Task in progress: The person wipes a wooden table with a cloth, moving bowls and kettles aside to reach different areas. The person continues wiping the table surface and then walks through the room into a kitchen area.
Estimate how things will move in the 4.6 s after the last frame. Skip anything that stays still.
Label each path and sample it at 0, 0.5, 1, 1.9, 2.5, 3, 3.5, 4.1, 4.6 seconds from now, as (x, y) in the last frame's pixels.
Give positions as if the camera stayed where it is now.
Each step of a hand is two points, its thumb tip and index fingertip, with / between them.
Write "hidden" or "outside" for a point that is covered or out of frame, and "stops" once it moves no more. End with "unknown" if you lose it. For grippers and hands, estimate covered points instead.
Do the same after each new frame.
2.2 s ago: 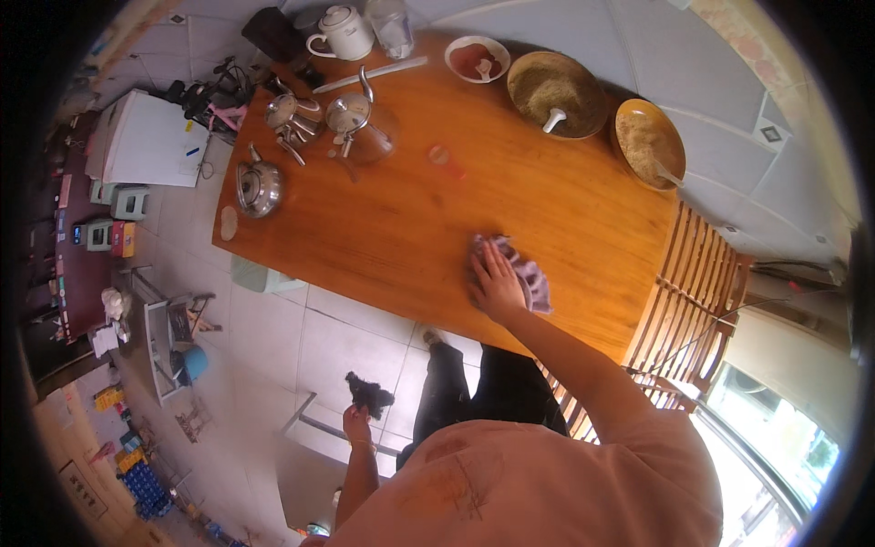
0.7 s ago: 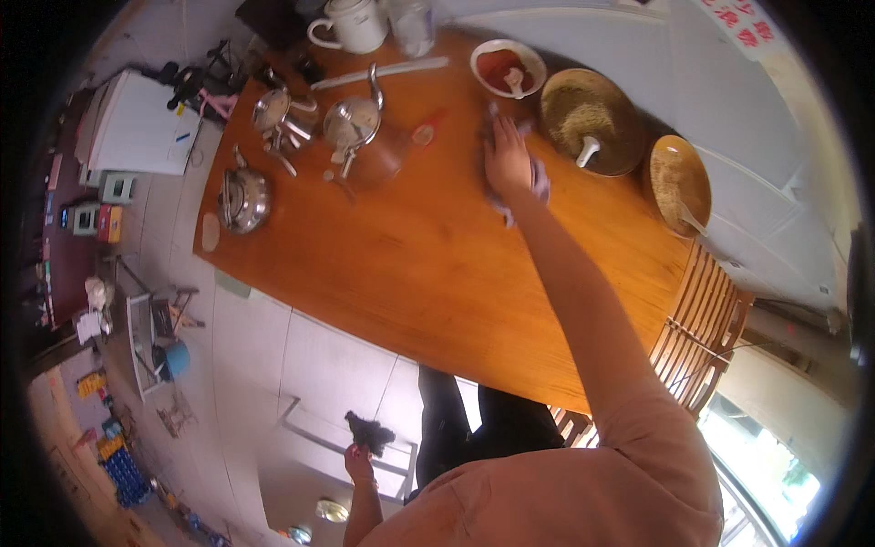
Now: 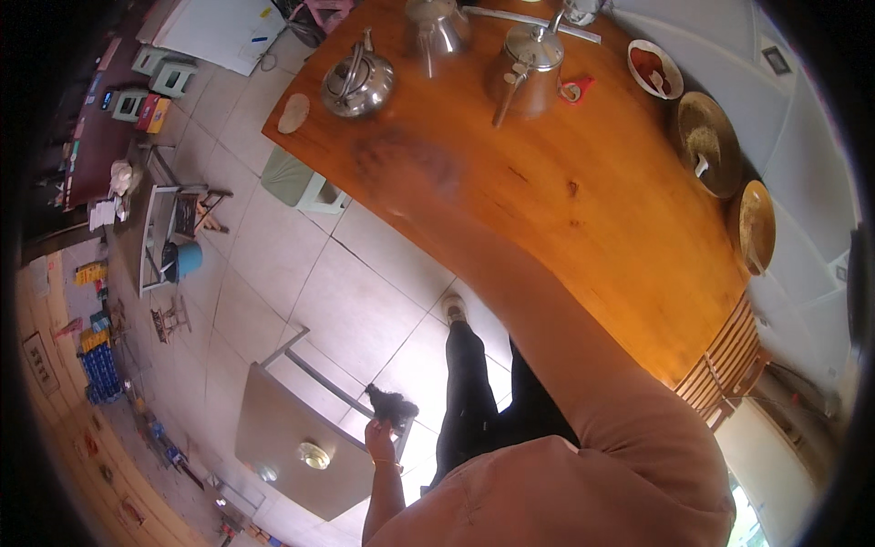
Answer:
purple cleaning cloth: (413, 164) (614, 346) (471, 241) (585, 319) (572, 289) (624, 300) stops
steel wool scrubber: (391, 408) (354, 370) (380, 365) (451, 359) (456, 364) (512, 299) (528, 284) (517, 308) (519, 284)
left hand: (386, 419)/(378, 416) (345, 380)/(341, 376) (369, 376)/(364, 366) (437, 373)/(430, 361) (440, 381)/(434, 370) (496, 310)/(488, 294) (527, 284)/(536, 262) (523, 285)/(528, 275) (522, 277)/(523, 264)
right hand: (380, 183)/(371, 167) (618, 348)/(635, 329) (457, 245)/(459, 216) (555, 298)/(551, 269) (538, 287)/(540, 266) (627, 289)/(638, 274) (623, 289)/(635, 275) stops

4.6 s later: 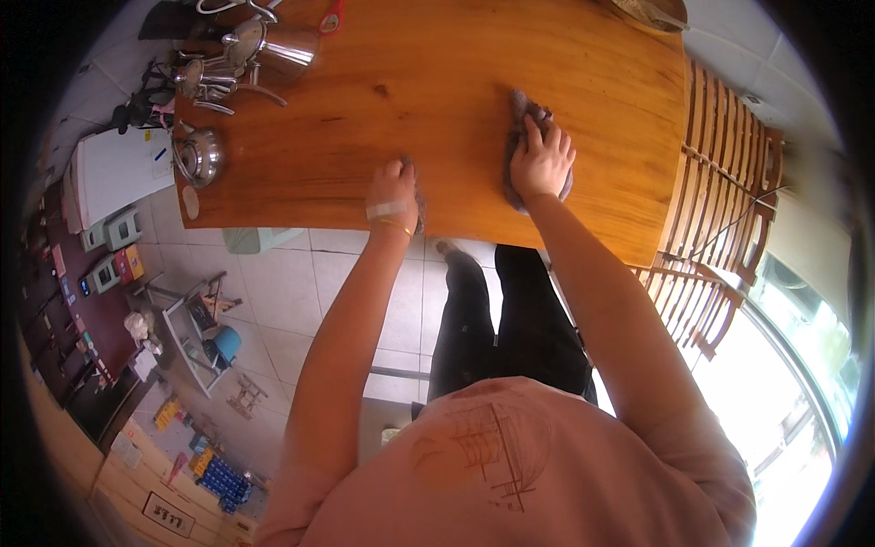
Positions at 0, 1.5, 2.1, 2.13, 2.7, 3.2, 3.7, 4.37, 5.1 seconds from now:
purple cleaning cloth: (535, 153) (533, 150) (427, 199) (467, 205) (384, 200) (439, 95) (624, 91) (644, 112) (643, 81)
steel wool scrubber: (414, 198) (402, 275) (387, 345) (385, 343) (383, 369) (373, 349) (386, 325) (394, 334) (423, 301)
left hand: (409, 191)/(408, 178) (389, 262)/(392, 245) (373, 334)/(370, 322) (372, 333)/(370, 320) (371, 357)/(368, 349) (361, 337)/(357, 327) (376, 309)/(372, 297) (386, 317)/(384, 306) (414, 282)/(412, 266)
right hand: (524, 139)/(527, 119) (518, 139)/(520, 118) (426, 212)/(414, 194) (469, 210)/(458, 190) (363, 180)/(346, 170) (438, 62)/(434, 41) (653, 82)/(662, 71) (650, 78)/(654, 61) (661, 55)/(665, 41)

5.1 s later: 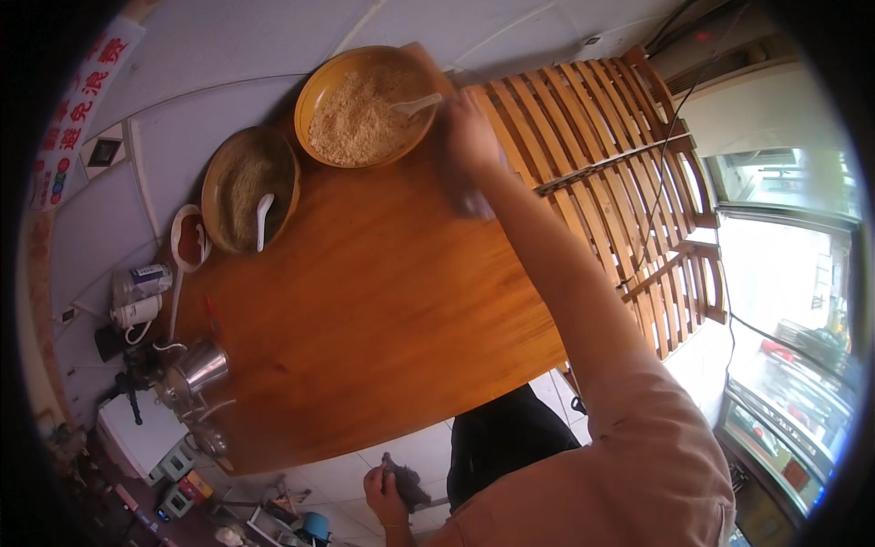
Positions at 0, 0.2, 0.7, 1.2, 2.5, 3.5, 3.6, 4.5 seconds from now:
purple cleaning cloth: (462, 171) (450, 134) (498, 254) (537, 324) (448, 203) (540, 327) (488, 308) (557, 321)
steel wool scrubber: (405, 484) (402, 484) (398, 479) (398, 480) (401, 490) (397, 509) (396, 518) (399, 501)
left hand: (391, 475)/(384, 464) (387, 476)/(380, 464) (383, 471)/(377, 459) (383, 472)/(377, 461) (387, 484)/(380, 474) (383, 504)/(377, 495) (383, 513)/(376, 504) (387, 497)/(379, 488)
right hand: (458, 126)/(451, 104) (443, 87)/(435, 72) (491, 227)/(473, 198) (533, 318)/(519, 292) (416, 198)/(416, 173) (551, 308)/(559, 290) (482, 299)/(487, 277) (575, 302)/(578, 285)

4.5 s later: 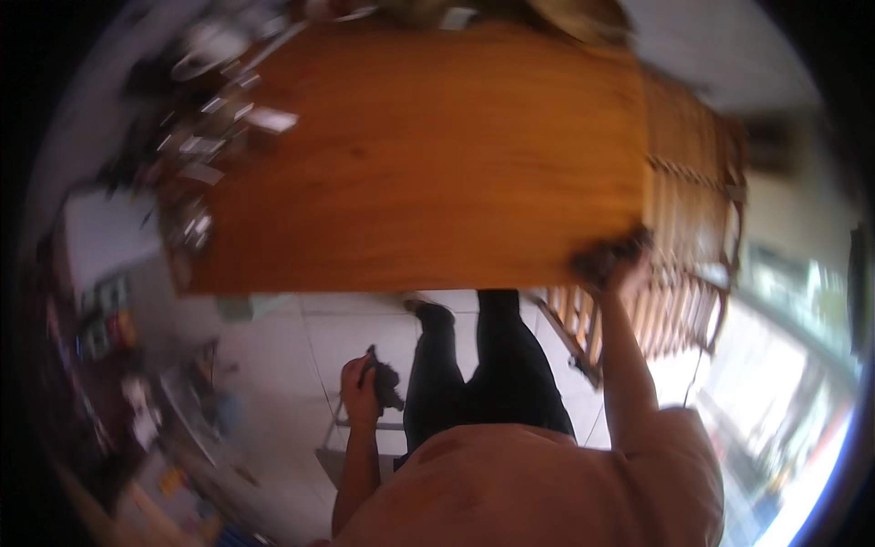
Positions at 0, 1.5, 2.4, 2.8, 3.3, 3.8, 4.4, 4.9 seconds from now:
purple cleaning cloth: (608, 260) (340, 238) (204, 248) (186, 174) (184, 175) (187, 154) (191, 265) (200, 173)
steel wool scrubber: (384, 382) (329, 423) (240, 410) (210, 388) (204, 379) (189, 371) stops
left hand: (372, 372)/(368, 358) (320, 421)/(312, 413) (231, 406)/(226, 398) (204, 383)/(200, 375) (198, 375)/(196, 367) (183, 366)/(181, 357) stops
right hand: (632, 249)/(638, 238) (342, 219)/(332, 208) (199, 254)/(198, 228) (170, 162)/(168, 143) (178, 180)/(177, 169) (180, 141)/(176, 121) (197, 278)/(188, 260) (207, 180)/(204, 156)

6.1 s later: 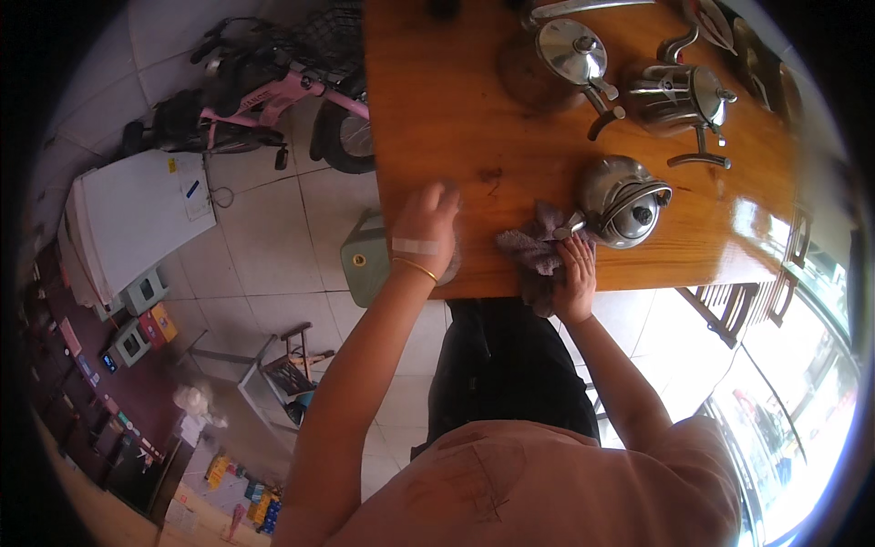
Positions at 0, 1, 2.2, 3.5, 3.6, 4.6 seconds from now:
purple cleaning cloth: (537, 254) (534, 255) (533, 254) (532, 250) (532, 250) (564, 240)
steel wool scrubber: (447, 208) (474, 169) (482, 167) (521, 174) (518, 173) (533, 143)
round steel kettle: (621, 202) (621, 202) (621, 202) (621, 202) (621, 202) (657, 210)
left hand: (443, 207)/(451, 190) (461, 160)/(472, 148) (479, 156)/(494, 152) (522, 184)/(535, 179) (514, 180)/(531, 174) (532, 144)/(549, 138)
right hand: (562, 267)/(560, 246) (560, 271)/(557, 245) (555, 273)/(555, 246) (540, 269)/(549, 240) (536, 267)/(545, 240) (578, 250)/(589, 227)

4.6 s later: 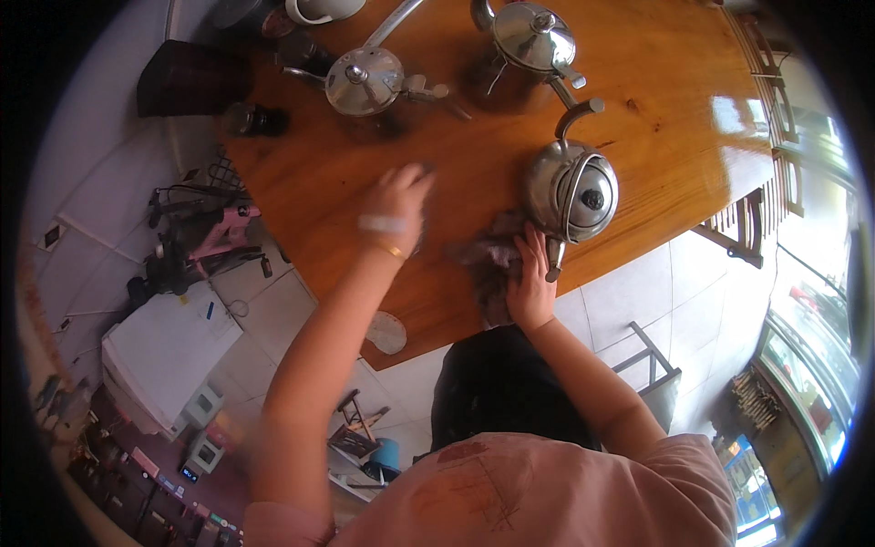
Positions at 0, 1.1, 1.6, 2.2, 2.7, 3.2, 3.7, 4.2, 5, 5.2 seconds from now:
purple cleaning cloth: (499, 263) (303, 186) (405, 340) (385, 341) (395, 275) (556, 248) (549, 254) (513, 258) (665, 194) (665, 195)
steel wool scrubber: (418, 191) (386, 425) (387, 440) (402, 451) (414, 474) (446, 442) (483, 406) (476, 404) (527, 247) (526, 283)
left hand: (417, 194)/(432, 177) (370, 421)/(358, 412) (372, 437)/(361, 428) (386, 448)/(375, 440) (396, 469)/(389, 462) (429, 435)/(420, 428) (468, 397)/(461, 388) (457, 395)/(450, 385) (526, 253)/(529, 242) (520, 266)/(527, 256)
right hand: (519, 265)/(519, 238) (265, 175)/(245, 162) (430, 334)/(402, 327) (386, 325)/(360, 319) (390, 284)/(380, 259) (576, 242)/(568, 221) (545, 258)/(533, 230) (501, 280)/(490, 249) (682, 216)/(681, 191) (681, 218)/(680, 192)

